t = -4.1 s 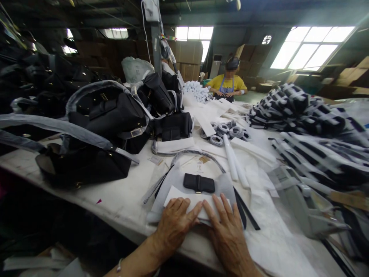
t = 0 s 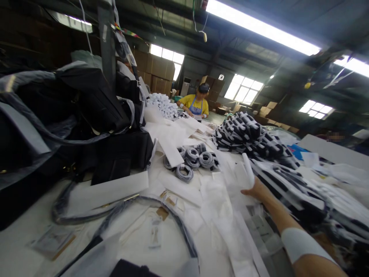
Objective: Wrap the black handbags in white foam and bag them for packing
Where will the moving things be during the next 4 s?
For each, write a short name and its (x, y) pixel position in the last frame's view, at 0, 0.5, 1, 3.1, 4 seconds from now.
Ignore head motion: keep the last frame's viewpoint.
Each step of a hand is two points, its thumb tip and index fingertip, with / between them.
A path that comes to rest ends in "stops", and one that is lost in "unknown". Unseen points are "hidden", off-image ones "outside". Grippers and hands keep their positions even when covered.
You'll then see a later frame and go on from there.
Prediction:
black handbag with white foam padding: hidden hidden outside (101, 262) outside
long translucent wrapping strip: hidden (217, 204) (217, 204) (192, 247) (207, 240)
flat white packing bag: (234, 250) (234, 250) (234, 250) (234, 250) outside

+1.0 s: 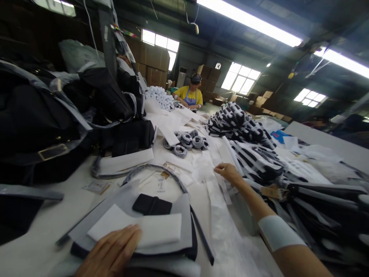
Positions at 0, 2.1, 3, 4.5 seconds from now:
black handbag with white foam padding: (144, 222) (135, 180) (129, 184) (126, 194)
long translucent wrapping strip: (205, 171) (184, 186) (193, 182) (186, 190)
flat white packing bag: (231, 239) (231, 239) (228, 232) (232, 248)
left hand: (118, 254)/(141, 235) (110, 211)/(105, 190) (107, 214)/(101, 192) (92, 221)/(92, 202)
right hand: (215, 169)/(216, 172) (175, 165)/(173, 159) (208, 237)/(208, 244) (189, 146)/(187, 150)

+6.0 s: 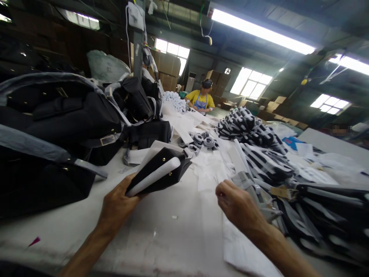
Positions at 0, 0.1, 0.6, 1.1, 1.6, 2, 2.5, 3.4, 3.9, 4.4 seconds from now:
black handbag with white foam padding: (160, 169) (160, 171) (180, 181) (192, 207) stops
long translucent wrapping strip: (206, 177) (198, 193) (196, 214) (193, 235) (190, 259) (192, 266) (192, 266) (206, 185) (206, 241) (200, 266)
left hand: (143, 186)/(138, 173) (144, 187)/(139, 173) (156, 189)/(159, 178) (188, 226)/(195, 216) (192, 227)/(198, 217) (194, 239)/(199, 218) (196, 240)/(199, 219) (193, 233)/(200, 220) (192, 233)/(199, 221) (192, 231)/(196, 219)
right hand: (222, 197)/(218, 200) (203, 224)/(199, 228) (190, 254)/(184, 229) unknown

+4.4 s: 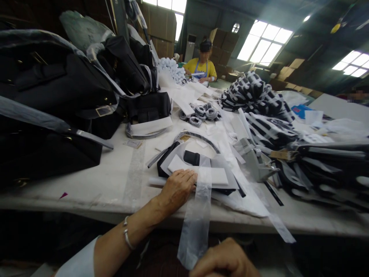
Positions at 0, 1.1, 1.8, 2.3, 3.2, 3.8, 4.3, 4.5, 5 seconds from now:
long translucent wrapping strip: (201, 204) (201, 203) (200, 206) (198, 206) (194, 206) (195, 207) (198, 205) (198, 196) (198, 200)
left hand: (194, 185)/(197, 177) (193, 184)/(198, 179) (198, 187)/(203, 179) (197, 185)/(202, 179) (198, 183)/(202, 177) (199, 184)/(203, 178) (199, 185)/(203, 179) (200, 184)/(203, 178) (201, 188)/(204, 180)
right hand: outside (205, 188)/(201, 182) (206, 184)/(202, 183) (212, 224)/(198, 213) (204, 202)/(206, 209) (203, 199)/(204, 206) (206, 196)/(206, 194) (210, 192)/(208, 188) (216, 195)/(214, 188)

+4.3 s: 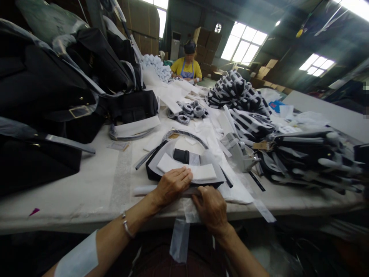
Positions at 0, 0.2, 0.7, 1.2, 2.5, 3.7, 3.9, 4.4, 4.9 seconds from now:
long translucent wrapping strip: (189, 202) (189, 193) (189, 197) (188, 197) (187, 200) (187, 205) stops
right hand: (196, 191)/(197, 190) (200, 187)/(198, 184) (206, 190)/(203, 183) (196, 182)/(196, 179) (198, 176)/(197, 180) (206, 198)/(208, 195) (210, 188)/(209, 191) (204, 187)/(201, 187) (205, 183)/(200, 186)

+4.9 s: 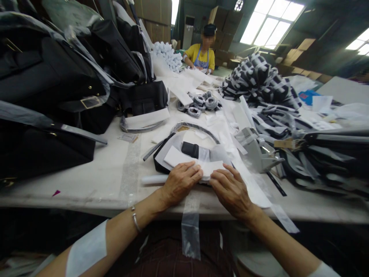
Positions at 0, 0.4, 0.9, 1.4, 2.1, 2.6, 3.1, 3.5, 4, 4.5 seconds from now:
long translucent wrapping strip: (192, 202) (193, 200) (193, 202) (193, 214) (209, 173) (207, 167) (206, 170) (202, 168) (203, 164) (205, 164)
right hand: (214, 181)/(209, 184) (206, 172)/(205, 177) (207, 177)/(207, 178) (200, 211)/(189, 210) (213, 176)/(209, 179) (209, 171)/(207, 173) (217, 147)/(212, 148) (190, 145)/(196, 153) (202, 152)/(204, 154) (207, 155)/(207, 158)

